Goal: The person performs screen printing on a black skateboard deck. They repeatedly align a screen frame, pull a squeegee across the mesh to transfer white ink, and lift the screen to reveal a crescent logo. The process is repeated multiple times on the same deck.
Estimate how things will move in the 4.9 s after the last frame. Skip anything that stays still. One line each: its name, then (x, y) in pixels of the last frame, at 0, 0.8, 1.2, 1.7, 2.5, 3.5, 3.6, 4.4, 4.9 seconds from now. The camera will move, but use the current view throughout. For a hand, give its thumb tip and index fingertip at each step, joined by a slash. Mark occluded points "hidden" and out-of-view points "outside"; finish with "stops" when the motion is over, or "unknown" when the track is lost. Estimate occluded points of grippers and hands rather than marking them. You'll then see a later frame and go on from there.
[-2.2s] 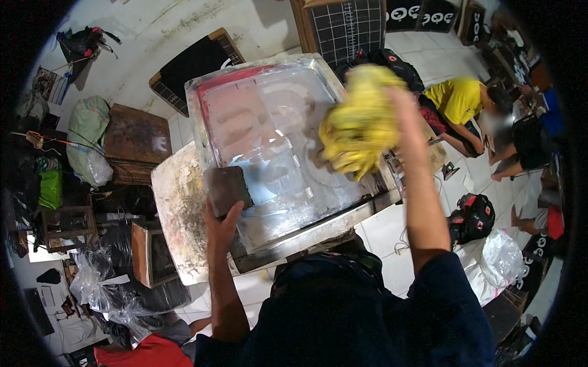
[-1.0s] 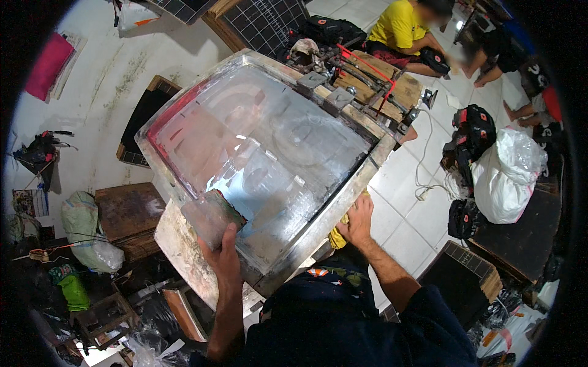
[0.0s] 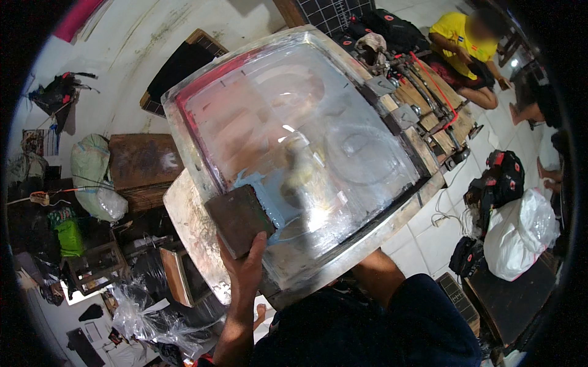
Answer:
yellow rag: hidden hidden hidden (379, 261) (421, 78) (396, 112) stops
small squeegee: (240, 220) (245, 213) (245, 211) (250, 216) (259, 217) (254, 217) (259, 211) hidden hidden
screen printing frame: (296, 158) (298, 164) (300, 164) (298, 158) (295, 157) (284, 154) (283, 150) (349, 6) (459, 22)
left hand: (261, 235)/(235, 218) (266, 229)/(235, 214) (267, 227)/(233, 212) (267, 229)/(240, 213) (276, 234)/(251, 214) (230, 199)/(272, 200) (231, 198)/(263, 211) (208, 128)/(213, 124) (193, 170)/(196, 166)
right hand: (323, 204)/(327, 194) (324, 186)/(328, 177) (314, 186)/(312, 181) (401, 252)/(396, 247) (493, 161)/(496, 122) (244, 231)/(253, 215) (245, 225)/(255, 207) unknown

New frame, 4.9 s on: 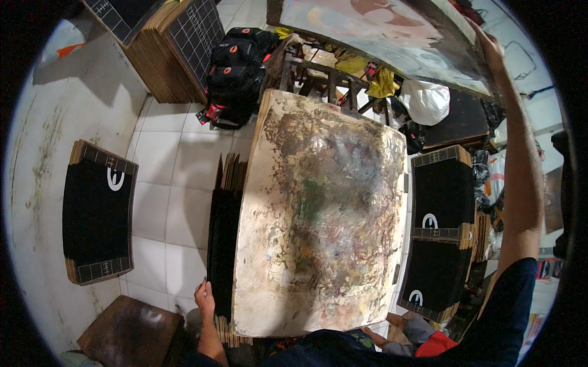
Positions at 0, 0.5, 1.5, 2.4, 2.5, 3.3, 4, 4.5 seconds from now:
screen printing frame: (390, 39) (392, 37) (385, 35) (396, 56) (401, 61) (387, 43) (380, 45) (387, 54)
board with black printed fabric: (223, 246) (197, 228) (91, 296) (303, 221) (307, 224) (307, 227) (310, 231) (312, 230)
left hand: (208, 283)/(204, 279) (186, 297)/(185, 301) unknown
right hand: (473, 24)/(468, 29) (463, 21)/(466, 37) (457, 28)/(460, 46) (454, 45)/(460, 56) (455, 44)/(460, 54) (459, 32)/(462, 47) (460, 31)/(462, 45) (463, 32)/(465, 49)

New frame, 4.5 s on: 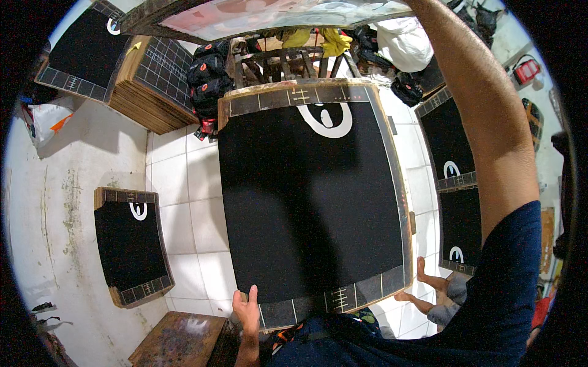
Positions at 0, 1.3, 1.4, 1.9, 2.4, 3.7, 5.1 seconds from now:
small squeegee: hidden (357, 93) (347, 123) (337, 146) (336, 146) (344, 145) (322, 93)
screen printing frame: (280, 16) (301, 82) (300, 98) (303, 114) (299, 114) (293, 118) (294, 117)
left hand: (255, 287)/(247, 299) (206, 140)/(227, 125) (220, 151)/(239, 147) (247, 175)/(253, 193) (283, 186)/(271, 169) stops
right hand: outside (337, 94)/(361, 89) (330, 131)/(352, 123) (328, 163)/(335, 142) (342, 160)/(335, 144) (347, 151)/(342, 139) (331, 97)/(324, 89)

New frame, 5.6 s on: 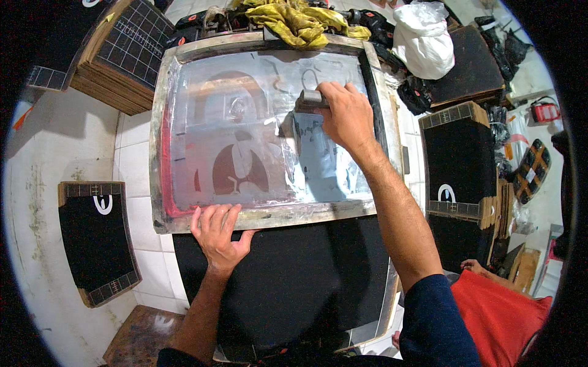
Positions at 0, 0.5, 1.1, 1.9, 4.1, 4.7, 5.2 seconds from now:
small squeegee: (320, 101) (331, 183) (324, 116) (337, 187) hidden hidden hidden
screen printing frame: (274, 130) (280, 134) (275, 132) (276, 135) hidden outside outside
board with black printed fabric: hidden hidden hidden hidden (206, 261) (76, 314) (200, 255)
left hand: (250, 226)/(237, 207) (249, 224)/(235, 205) (249, 225)/(235, 206) (253, 227)/(236, 207) (198, 312)/(197, 313) unknown
right hand: (329, 111)/(324, 99) (341, 189)/(333, 179) (330, 125)/(325, 111) (350, 193)/(338, 177) unknown

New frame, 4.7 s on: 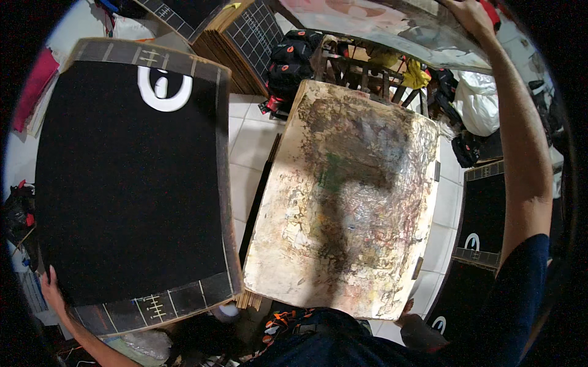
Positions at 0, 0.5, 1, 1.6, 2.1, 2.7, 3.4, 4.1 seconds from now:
small squeegee: hidden hidden hidden hidden (437, 76) (389, 138) (389, 113) (385, 156)
screen printing frame: (386, 26) (372, 27) (376, 36) (343, 31) (377, 75) (356, 122) stops
board with black printed fabric: (136, 183) (268, 200) (344, 207) (342, 206) (350, 195) stops
left hand: (50, 265)/(53, 263) (173, 258)/(178, 266) (252, 244)/(248, 242) (251, 240)/(236, 238) (266, 154)/(258, 143) (320, 180)/(305, 154) (316, 182)/(304, 155) (315, 176)/(306, 156)
right hand: outside/(454, 1) outside/(452, 11) outside/(454, 11) outside (415, 77)/(439, 72) (384, 144)/(392, 136) (384, 120)/(391, 114) (383, 161)/(391, 151)

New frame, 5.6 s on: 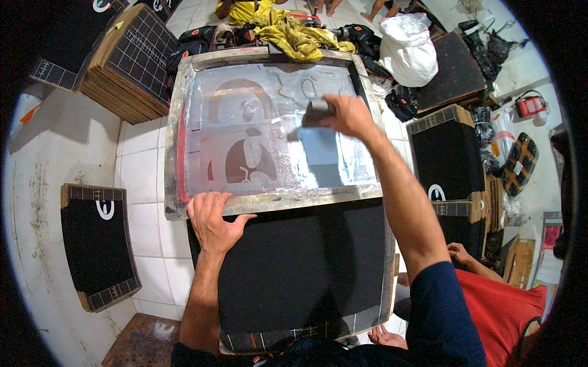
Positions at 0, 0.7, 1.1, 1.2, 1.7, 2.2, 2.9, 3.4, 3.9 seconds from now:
small squeegee: (323, 112) (359, 151) hidden hidden hidden hidden outside hidden hidden
screen printing frame: (268, 130) (286, 111) (268, 5) outside outside outside outside outside outside
board with black printed fabric: hidden hidden hidden hidden (214, 258) (140, 255) (155, 259) (284, 222) (287, 225)
left hand: (251, 213)/(230, 196) (241, 188)/(206, 157) (162, 248)/(154, 248) (191, 286)/(192, 288) (215, 314)/(206, 310) (119, 308)/(123, 310) outside (205, 313)/(208, 315) (218, 314)/(209, 320)
right hand: (324, 122)/(326, 103) (343, 156)/(372, 129) outside outside unknown

